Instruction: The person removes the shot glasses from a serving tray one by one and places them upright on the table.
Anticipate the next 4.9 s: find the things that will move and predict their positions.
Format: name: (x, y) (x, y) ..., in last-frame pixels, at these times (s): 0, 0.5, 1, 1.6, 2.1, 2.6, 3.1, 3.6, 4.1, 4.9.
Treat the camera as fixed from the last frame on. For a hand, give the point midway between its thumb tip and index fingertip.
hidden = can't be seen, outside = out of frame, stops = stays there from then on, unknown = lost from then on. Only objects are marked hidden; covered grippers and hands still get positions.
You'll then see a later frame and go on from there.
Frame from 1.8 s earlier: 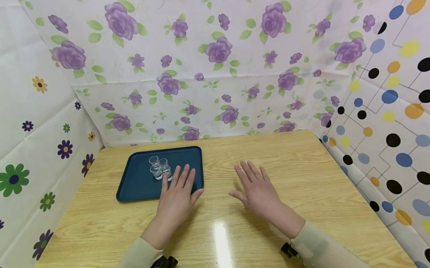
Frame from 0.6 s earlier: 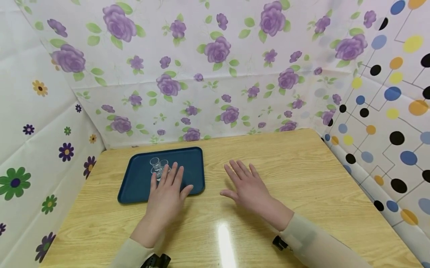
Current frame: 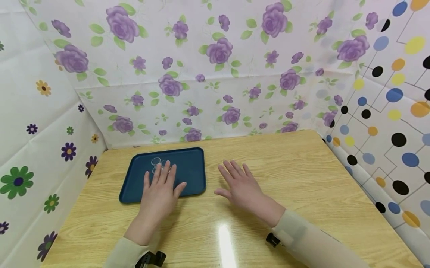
right hand: (215, 177) (209, 177) (203, 178) (196, 179) (192, 179) stops

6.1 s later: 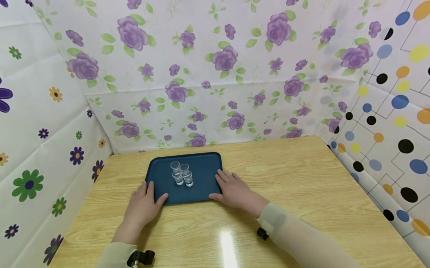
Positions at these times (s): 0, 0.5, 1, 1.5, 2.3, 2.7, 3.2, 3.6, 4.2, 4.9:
dark blue serving tray: (183, 179) (192, 178) (201, 177) (208, 177) (217, 177) (221, 177) stops
clear shot glass: (188, 179) (197, 179) (206, 178) (213, 178) (222, 178) (227, 178) stops
clear shot glass: (185, 170) (193, 169) (202, 169) (209, 169) (218, 169) (222, 169) stops
clear shot glass: (178, 179) (187, 178) (195, 177) (203, 178) (212, 177) (216, 177) stops
clear shot glass: (175, 167) (184, 167) (193, 167) (199, 166) (209, 166) (212, 166) stops
right hand: (210, 184) (219, 183) (228, 183) (234, 183) (244, 183) (248, 183) (246, 180) (237, 174) (230, 170) (225, 171)

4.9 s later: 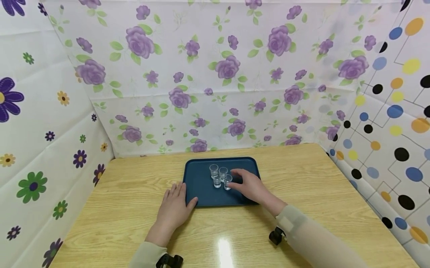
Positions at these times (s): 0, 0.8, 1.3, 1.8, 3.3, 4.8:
clear shot glass: (228, 182) (227, 182) (228, 183) (233, 178) (272, 170) (274, 171)
right hand: (226, 176) (224, 181) (224, 181) (230, 177) (267, 167) (270, 159)

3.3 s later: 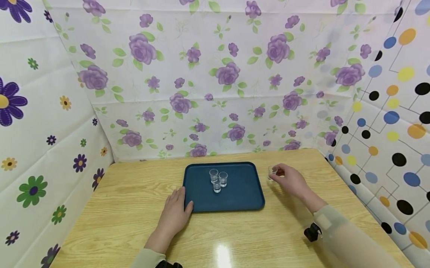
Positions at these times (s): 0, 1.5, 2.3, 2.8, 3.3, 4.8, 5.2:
right hand: (267, 172) (269, 163) (239, 166) (227, 172) (223, 173) (219, 177) (221, 177)

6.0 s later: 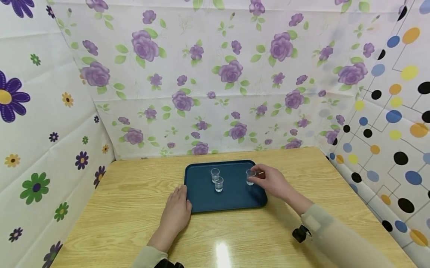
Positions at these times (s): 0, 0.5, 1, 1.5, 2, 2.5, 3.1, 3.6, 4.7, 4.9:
clear shot glass: (251, 177) (270, 179) (286, 180) (292, 176) (290, 173) stops
right hand: (247, 174) (265, 175) (281, 174) (286, 171) (285, 169) (284, 167) (283, 160) (272, 160) (239, 168) (235, 169)

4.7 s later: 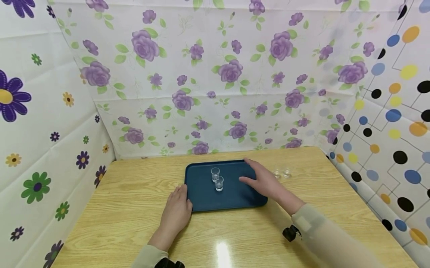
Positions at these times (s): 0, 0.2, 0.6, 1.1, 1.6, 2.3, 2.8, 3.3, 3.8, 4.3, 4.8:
clear shot glass: (219, 184) (219, 184) (219, 184) (219, 184) (219, 184) (218, 184) (222, 184) (233, 181) (248, 177) (263, 176) (276, 177)
right hand: (239, 167) (235, 168) (227, 172) (222, 174) (218, 177) (214, 182) (217, 181) (228, 178) (244, 174) (258, 172) (269, 172)

